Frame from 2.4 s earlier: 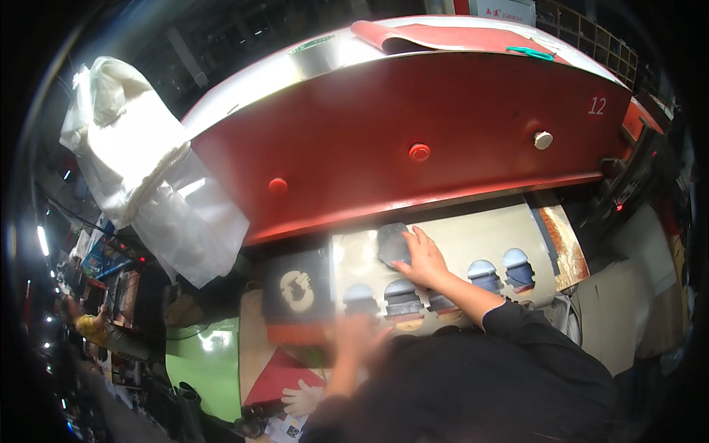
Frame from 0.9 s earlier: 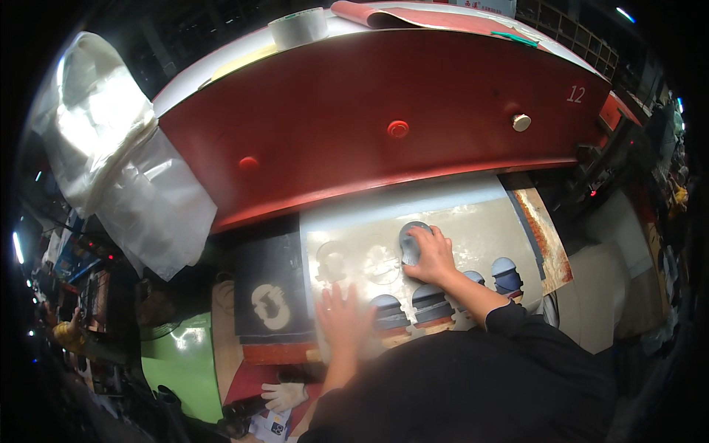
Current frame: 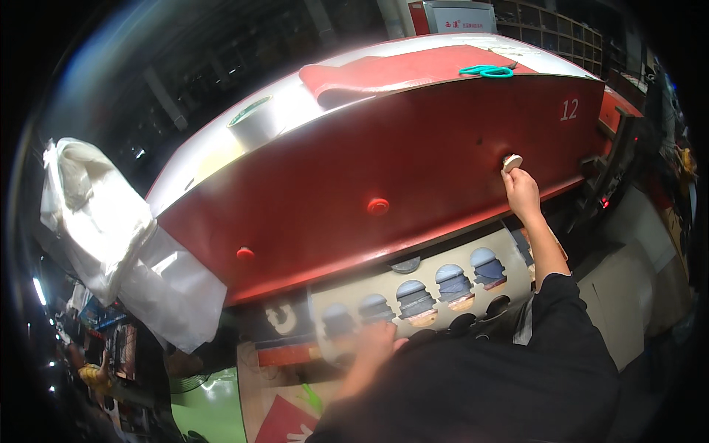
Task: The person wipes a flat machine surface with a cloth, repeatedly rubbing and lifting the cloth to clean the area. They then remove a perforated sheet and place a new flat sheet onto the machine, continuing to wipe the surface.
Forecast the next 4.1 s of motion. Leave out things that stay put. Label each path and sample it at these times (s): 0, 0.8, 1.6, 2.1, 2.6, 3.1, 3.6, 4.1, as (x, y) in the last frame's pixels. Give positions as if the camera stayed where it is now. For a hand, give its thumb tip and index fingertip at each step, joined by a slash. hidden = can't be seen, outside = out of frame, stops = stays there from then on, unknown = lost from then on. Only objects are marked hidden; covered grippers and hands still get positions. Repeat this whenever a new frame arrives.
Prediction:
dark oval cutting die: (405, 264) (405, 264) (405, 264) (411, 295) (445, 291) (454, 293) (451, 272) hidden
perforated beige sheet: (419, 293) (417, 287) (421, 295) (431, 328) (432, 338) (432, 338) (432, 313) (422, 290)
left hand: (403, 341)/(390, 334) (398, 326)/(385, 315) (399, 335)/(387, 324) (407, 379)/(390, 366) unknown
right hand: (505, 172)/(510, 177) (500, 182)/(503, 188) (448, 285)/(453, 282) (403, 324)/(397, 294) (440, 315)/(441, 282) (450, 314)/(449, 283) (511, 223)/(516, 218) (500, 185)/(506, 190)

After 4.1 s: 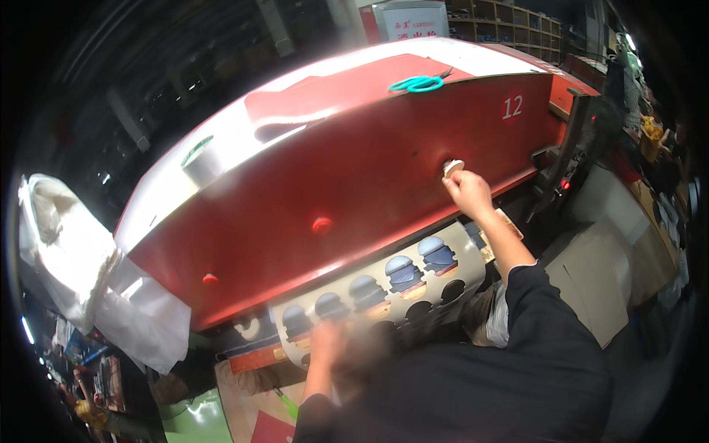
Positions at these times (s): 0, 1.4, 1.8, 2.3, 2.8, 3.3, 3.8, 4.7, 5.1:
dark oval cutting die: hidden (410, 296) (441, 270) (446, 274) (434, 244) hidden hidden (450, 278) (527, 243)
perforated beige sheet: (379, 293) (397, 337) (395, 343) (396, 343) (382, 309) (379, 293) (380, 297) (399, 351) (424, 324)
left hand: (344, 341)/(344, 324) (379, 411)/(376, 398) (381, 412)/(378, 398) (379, 413)/(377, 397) (359, 364)/(353, 351) (347, 337)/(341, 323) (346, 338)/(340, 324) (385, 419)/(377, 407) (419, 383)/(415, 373)
right hand: (445, 182)/(452, 187) (406, 324)/(400, 290) (437, 290)/(435, 260) (448, 293)/(445, 262) (460, 176)/(463, 179) (445, 221)/(448, 221) (429, 276)/(436, 277) (446, 297)/(442, 268) (514, 251)/(520, 231)

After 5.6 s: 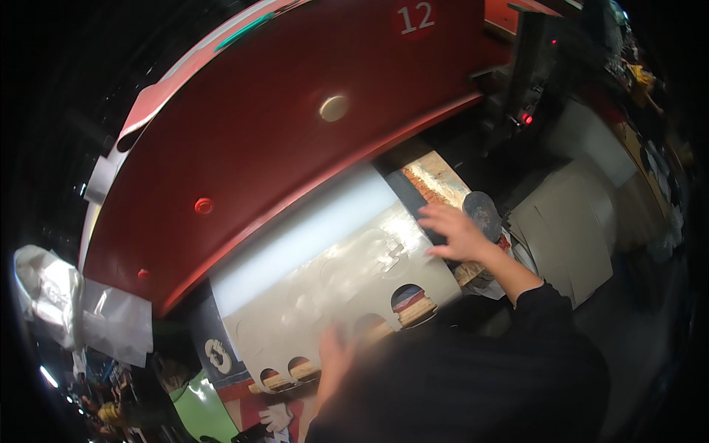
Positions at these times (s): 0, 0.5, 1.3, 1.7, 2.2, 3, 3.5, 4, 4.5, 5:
perforated beige sheet: (338, 305) (333, 301) (330, 307) (328, 309) (327, 309) (317, 316) (316, 317) (315, 315) (316, 321) (306, 319)
bunch of beige cut-out pieces: hidden (377, 250) (385, 237) (387, 241) (366, 181) (341, 284) (330, 223) (319, 178) (313, 315) (301, 227)
left hand: (355, 336)/(342, 325) (380, 338)/(373, 326) (351, 323)/(352, 312) (351, 323)/(352, 312) (351, 322)/(353, 313) (344, 326)/(347, 316) (314, 345)/(316, 339) (314, 343)/(319, 341) (308, 345)/(313, 340) (314, 328)/(322, 324)
right hand: (431, 253)/(423, 221) (405, 283)/(381, 248) (393, 236)/(389, 232) (396, 239)/(385, 237) (370, 184)/(363, 174) (346, 276)/(335, 267) (332, 223)/(331, 220) (321, 183)/(321, 179) (327, 319)/(305, 314) (295, 228)/(292, 221)

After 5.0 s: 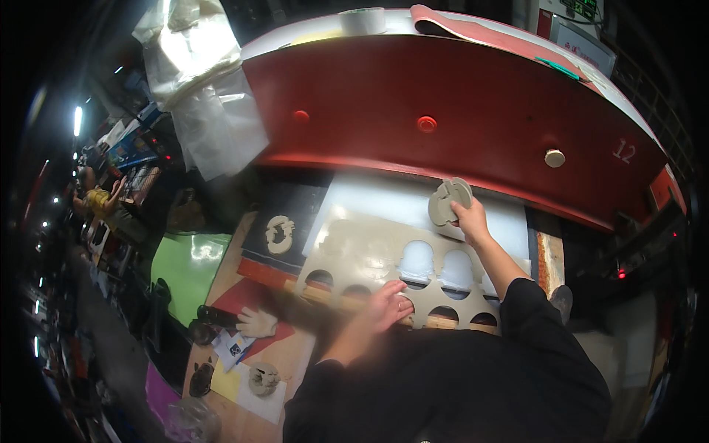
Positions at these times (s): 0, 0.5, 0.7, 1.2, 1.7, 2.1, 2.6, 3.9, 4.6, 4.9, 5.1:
perforated beige sheet: (399, 271) (397, 270) (393, 266) (397, 265) (398, 268) (391, 270) (400, 271) (420, 283) (482, 384) outside outside
bunch of beige cut-out pieces: (450, 206) (373, 256) (373, 253) (370, 260) (372, 263) (398, 202) (326, 248) (434, 224) (434, 224) (434, 224) hidden
left hand: (398, 283)/(407, 285) (388, 292)/(384, 294) (374, 283)/(371, 286) (360, 270)/(367, 264) (353, 276)/(359, 277) (321, 273)/(325, 272) (313, 264)/(319, 266) (321, 265)/(300, 258) (383, 320)/(387, 313) (458, 399)/(456, 400) outside
right hand: (450, 202)/(450, 196) (383, 260)/(378, 253) (385, 256)/(379, 250) (385, 268)/(377, 259) (385, 263)/(382, 256) (403, 199)/(405, 196) (332, 264)/(335, 246) (506, 307)/(526, 293) (537, 442)/(540, 442) unknown

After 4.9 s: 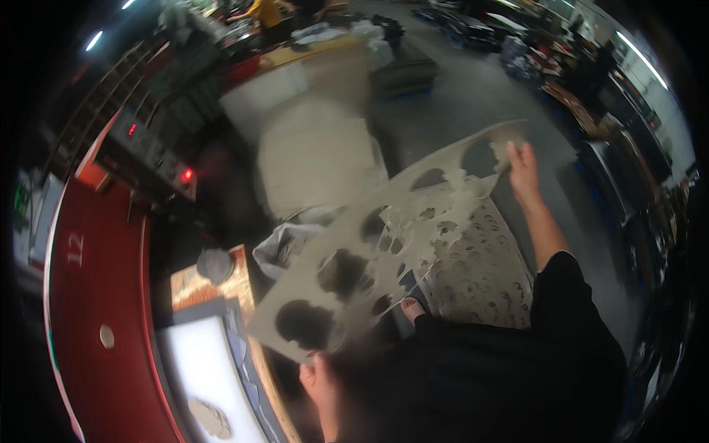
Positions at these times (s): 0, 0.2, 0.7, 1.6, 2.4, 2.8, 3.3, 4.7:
perforated beige sheet: (388, 244) (451, 242) (506, 266) (500, 260) (412, 218) stops
uncut beige sheet: (319, 166) (319, 166) (319, 166) (319, 166) (319, 166) (319, 166) (316, 168) (297, 160)
left hand: (318, 356)/(322, 354) (385, 313)/(388, 313) (423, 255)/(423, 261) (489, 325)/(505, 302) (352, 307)/(339, 290) (325, 256)/(320, 259) (354, 250)/(357, 256) (218, 421)/(214, 436)
right hand: (511, 146)/(507, 145) (585, 181)/(582, 180) (620, 163)/(614, 162) (639, 274)/(635, 268) (474, 261)/(472, 268) (395, 183)/(396, 185) (374, 162)/(372, 169) (315, 39)/(304, 30)

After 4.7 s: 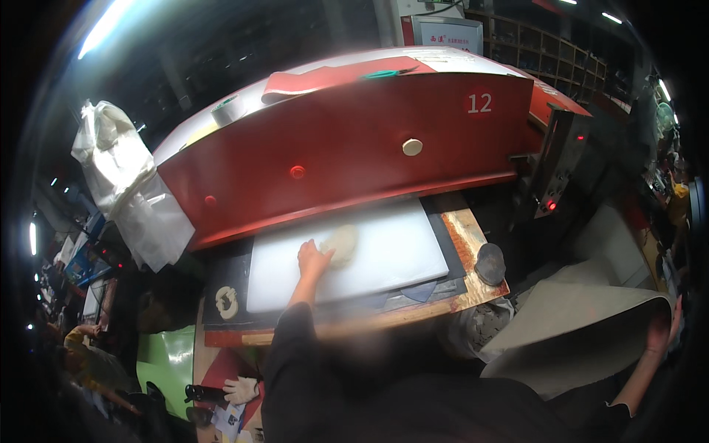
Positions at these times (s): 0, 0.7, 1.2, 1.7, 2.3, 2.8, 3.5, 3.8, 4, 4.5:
bunch of beige cut-out pieces: (340, 246) (347, 250) (290, 286) (232, 304) stops
uncut beige sheet: (576, 330) (554, 339) (501, 367) (458, 367) (429, 358) (429, 367) (533, 320) (569, 265) (491, 285) (371, 314)
left hand: (333, 252)/(314, 242) (347, 259)/(335, 241) (291, 291)/(279, 279) (247, 316)/(232, 293) (288, 362)/(296, 358) (296, 363)/(309, 360) (370, 385)/(373, 371) (395, 395)/(407, 374) (367, 362)/(385, 322) (228, 328)/(259, 304)
right hand: (668, 313)/(674, 295) (642, 333)/(651, 316) (647, 329)/(638, 315) (607, 294)/(595, 308) (586, 266)/(582, 273) (595, 333)/(587, 346) unknown

